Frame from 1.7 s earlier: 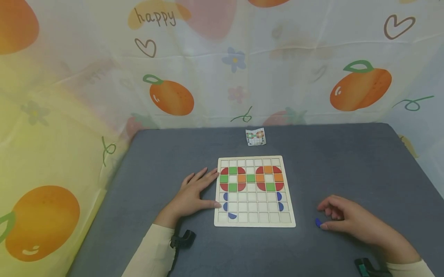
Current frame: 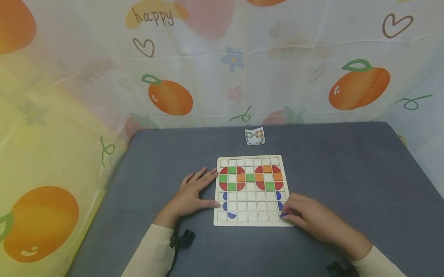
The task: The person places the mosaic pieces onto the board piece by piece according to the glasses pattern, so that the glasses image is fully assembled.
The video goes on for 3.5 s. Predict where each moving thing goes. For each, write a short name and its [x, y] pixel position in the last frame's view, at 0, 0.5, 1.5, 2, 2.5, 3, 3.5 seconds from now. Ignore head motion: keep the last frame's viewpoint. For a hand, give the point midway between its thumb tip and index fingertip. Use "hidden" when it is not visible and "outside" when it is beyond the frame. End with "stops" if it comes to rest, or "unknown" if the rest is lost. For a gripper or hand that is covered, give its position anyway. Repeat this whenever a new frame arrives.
blue semicircle mosaic piece: [284, 215] [273, 217] stops
right hand: [278, 218] [268, 219] stops

